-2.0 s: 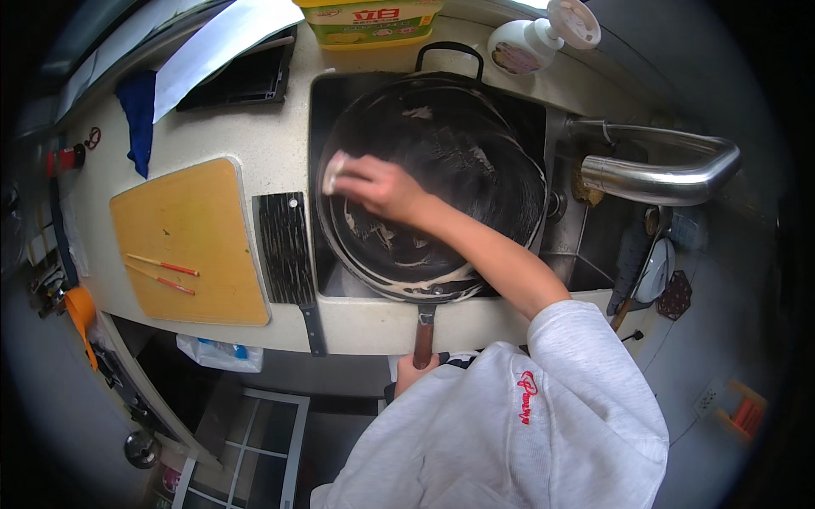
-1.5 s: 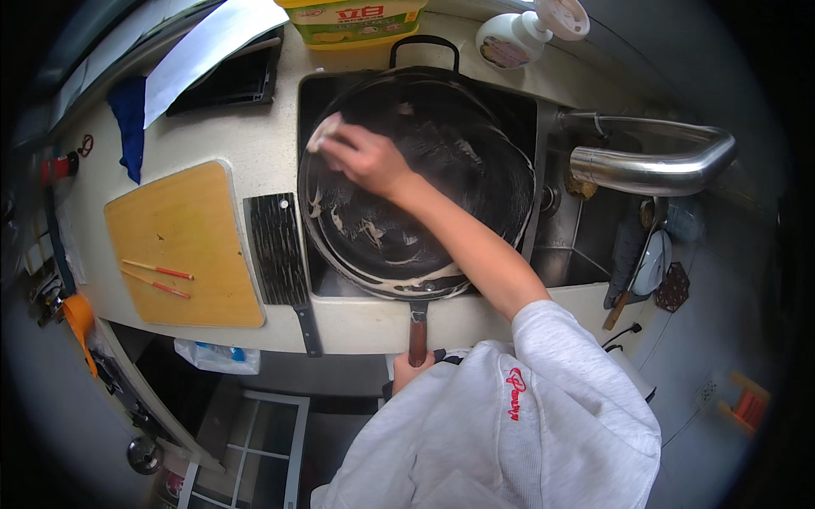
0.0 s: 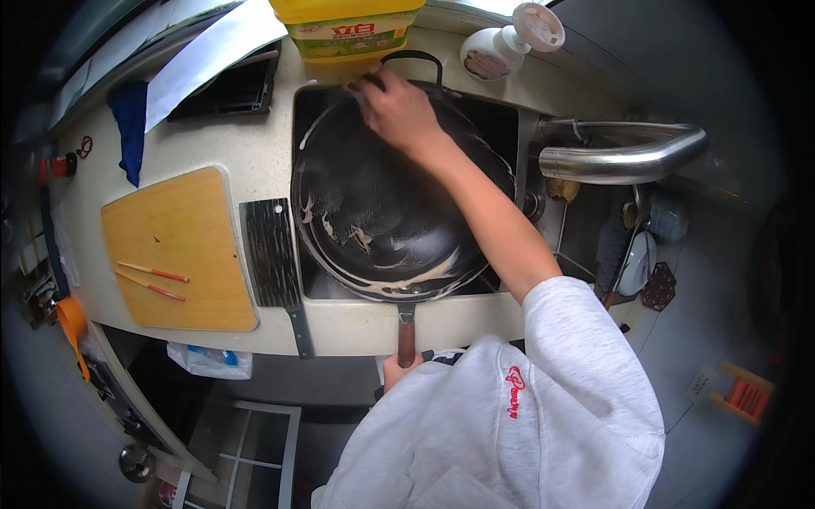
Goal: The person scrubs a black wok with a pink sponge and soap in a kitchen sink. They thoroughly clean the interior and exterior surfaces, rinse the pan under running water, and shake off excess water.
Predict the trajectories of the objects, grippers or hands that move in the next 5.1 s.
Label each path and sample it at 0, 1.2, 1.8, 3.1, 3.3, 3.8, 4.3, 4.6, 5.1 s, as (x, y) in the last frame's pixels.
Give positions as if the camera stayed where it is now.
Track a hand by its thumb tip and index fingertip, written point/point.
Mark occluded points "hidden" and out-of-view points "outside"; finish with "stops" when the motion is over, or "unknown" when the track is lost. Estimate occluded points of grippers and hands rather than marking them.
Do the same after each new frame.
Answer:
black wok with wooden handle: (405, 191) (399, 197) (398, 195) (394, 198) (396, 197) (398, 197) (389, 195) (392, 197) (400, 195)
pink sponge: (358, 88) (377, 73) (404, 67) (425, 60) (374, 80) (428, 76) (437, 87) (438, 104) (438, 264)
right hand: (383, 86)/(378, 70) (395, 85)/(386, 69) (416, 93)/(409, 79) (416, 83)/(416, 69) (389, 100)/(385, 88) (430, 101)/(427, 84) (434, 91)/(440, 78) (451, 93)/(448, 84) (446, 256)/(440, 247)

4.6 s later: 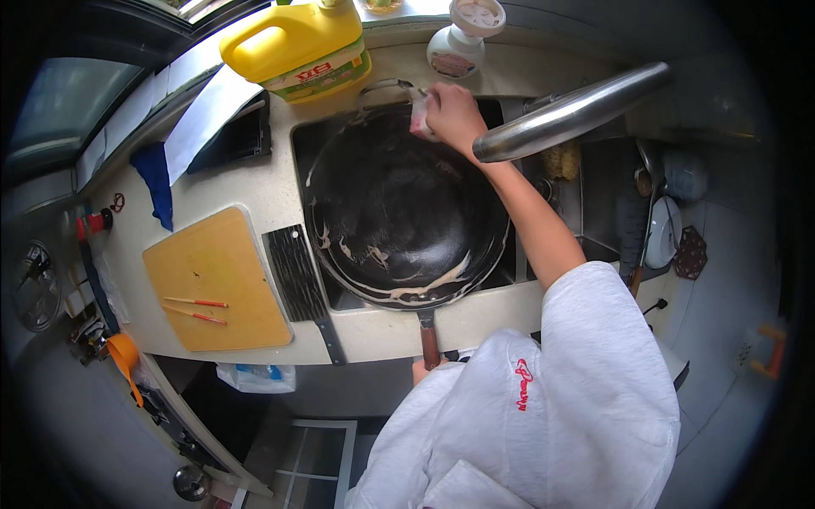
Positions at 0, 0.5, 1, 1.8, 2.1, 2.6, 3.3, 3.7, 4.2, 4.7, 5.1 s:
black wok with wooden handle: (407, 206) (406, 204) (406, 209) (402, 215) (406, 211) (406, 222) (403, 269) (407, 230) (410, 226) (409, 224) (405, 210)
pink sponge: (422, 113) (448, 264) (420, 303) (422, 294) (405, 330) (418, 373) (420, 356) (424, 356) (426, 341) (418, 327) (422, 317)
left hand: (447, 359)/(441, 365) (436, 359)/(439, 357) (446, 357)/(437, 358) (415, 357)/(431, 356) (409, 368)/(436, 373) (411, 359)/(436, 366) (388, 375)/(402, 354) (424, 366)/(412, 351) (415, 368)/(420, 361) (436, 379)/(430, 379) (444, 367)/(438, 372)
right hand: (430, 100)/(428, 92) (453, 255)/(448, 248) (438, 314)/(431, 306) (431, 292)/(428, 287) (422, 333)/(414, 330) (426, 356)/(421, 355) (429, 368)/(425, 366) (432, 347)/(430, 343) (429, 338)/(428, 331) (424, 347)/(423, 342) (436, 330)/(427, 324)

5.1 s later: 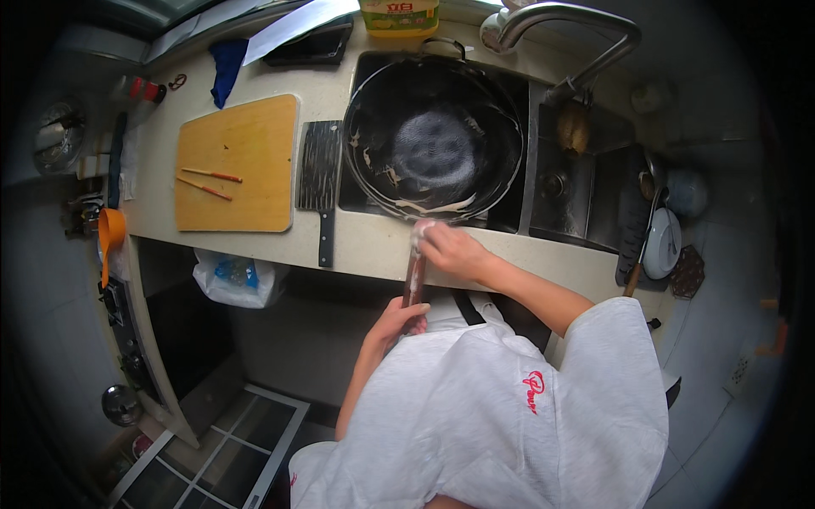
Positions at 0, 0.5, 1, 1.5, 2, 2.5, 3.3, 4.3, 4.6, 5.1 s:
black wok with wooden handle: (433, 137) (434, 138) (433, 140) (434, 139) (439, 144) (441, 149) (441, 157) (433, 159) stops
pink sponge: (423, 234) (432, 223) (434, 222) (491, 143) (487, 167) (447, 196) (423, 84) (368, 93) (408, 76) (432, 85)
left hand: (428, 305)/(421, 312) (431, 303)/(421, 308) (436, 304)/(427, 306) (440, 303)/(436, 293) (439, 309)/(435, 297) (441, 316)/(435, 306) (438, 321)/(431, 313) stops
right hand: (432, 254)/(425, 242) (440, 242)/(429, 228) (446, 239)/(429, 225) (489, 146)/(484, 136) (488, 165)/(482, 162) (453, 195)/(449, 192) (417, 98)/(415, 90) (386, 92)/(382, 84) (394, 97)/(391, 90) (437, 105)/(437, 89)

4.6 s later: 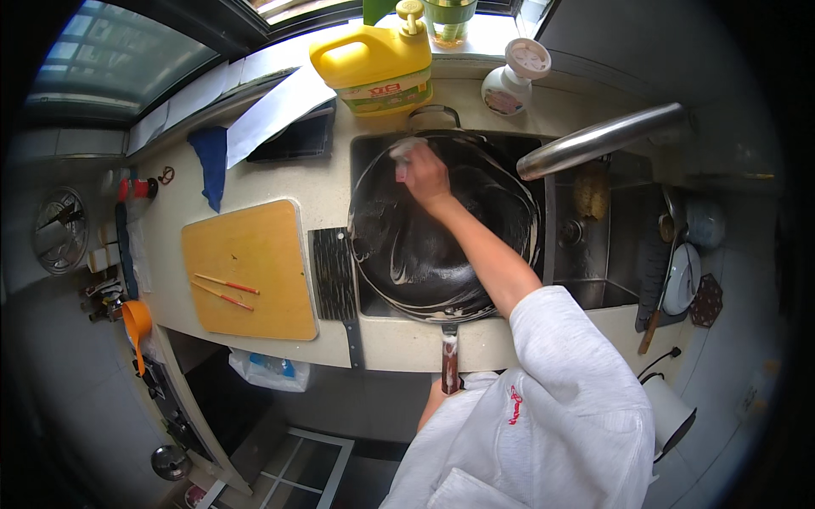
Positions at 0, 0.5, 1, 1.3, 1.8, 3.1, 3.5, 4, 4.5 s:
pink sponge: (405, 155) (433, 158) (384, 152) (476, 152) (461, 163) (504, 170) (508, 163) (509, 291) (479, 302)
left hand: (463, 394)/(454, 388) (464, 392)/(455, 386) (466, 394)/(457, 387) (470, 391)/(462, 388) (471, 393)/(461, 389) (487, 394)/(483, 378) (491, 395)/(486, 375) (490, 397)/(485, 382) (488, 396)/(481, 383)
right hand: (394, 182)/(390, 176) (442, 180)/(439, 164) (400, 158)/(399, 145) (471, 154)/(474, 143) (459, 170)/(460, 162) (527, 190)/(521, 187) (526, 184)/(521, 178) (528, 285)/(523, 274) (495, 294)/(495, 288)

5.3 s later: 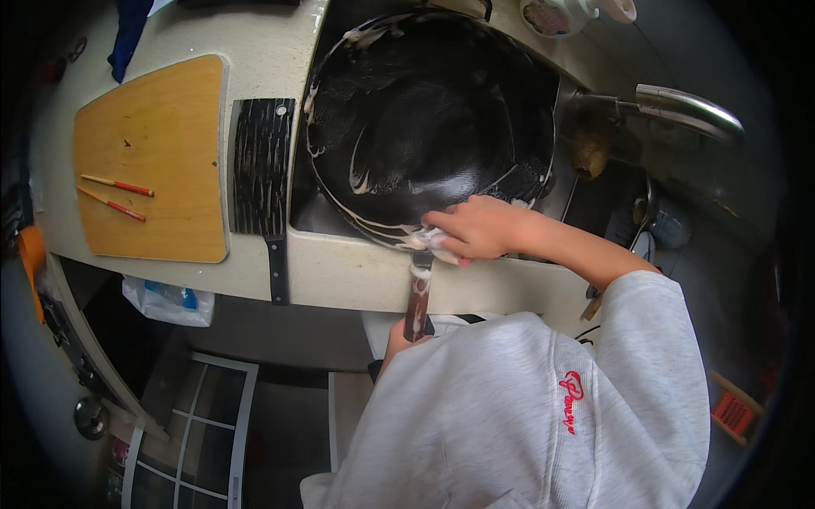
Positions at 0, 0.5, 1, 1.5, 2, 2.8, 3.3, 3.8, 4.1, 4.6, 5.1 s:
pink sponge: (439, 244) (409, 246) (357, 212) (408, 67) (449, 185) (463, 216) (461, 244) (447, 218) (444, 208) (444, 196) (441, 211)
left hand: (432, 337)/(422, 327) (435, 336)/(422, 327) (430, 336)/(417, 330) (424, 335)/(413, 326) (401, 319)/(391, 311) (472, 257)/(437, 194) (452, 275)/(443, 231) (444, 241)/(428, 202) (445, 236)/(417, 177) (434, 216)/(428, 184) (420, 224)/(425, 208)
right hand: (446, 242)/(435, 223) (421, 246)/(404, 223) (365, 212)/(358, 189) (396, 89)/(391, 80) (454, 172)/(441, 160) (494, 230)/(474, 163) (476, 279)/(465, 215) (459, 225)/(450, 193) (457, 249)/(442, 172) (446, 215)/(436, 183) (441, 227)/(435, 198)

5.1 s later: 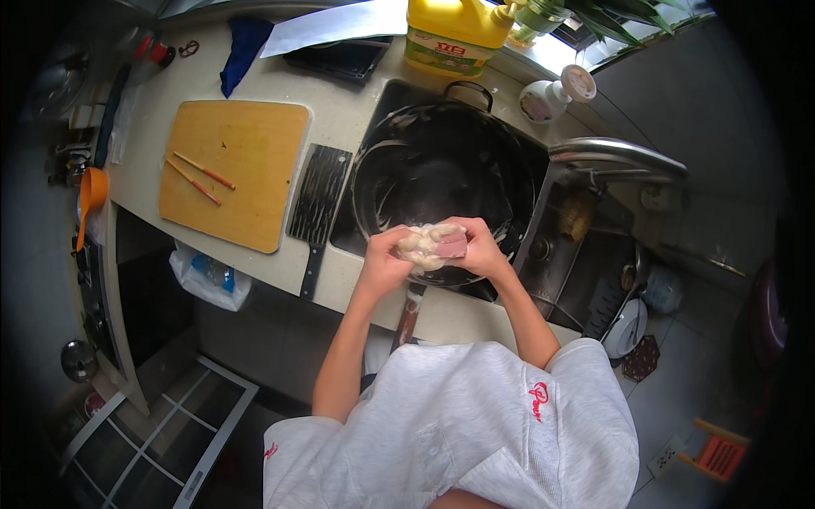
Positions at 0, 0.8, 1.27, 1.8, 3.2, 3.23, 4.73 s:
pink sponge: (436, 246) (465, 216) (433, 246) (424, 223) (425, 201) (422, 210) (460, 223)
left hand: (420, 253)/(424, 242) (442, 246)/(429, 214) (428, 264)/(423, 235) (405, 232)/(405, 218) (421, 234)/(411, 205) (420, 235)/(409, 206) (432, 192)/(441, 210)
right hand: (433, 256)/(433, 236) (475, 212)/(462, 188) (439, 270)/(435, 220) (444, 211)/(435, 198) (430, 203)/(424, 195) (429, 211)/(423, 203) (531, 216)/(526, 238)

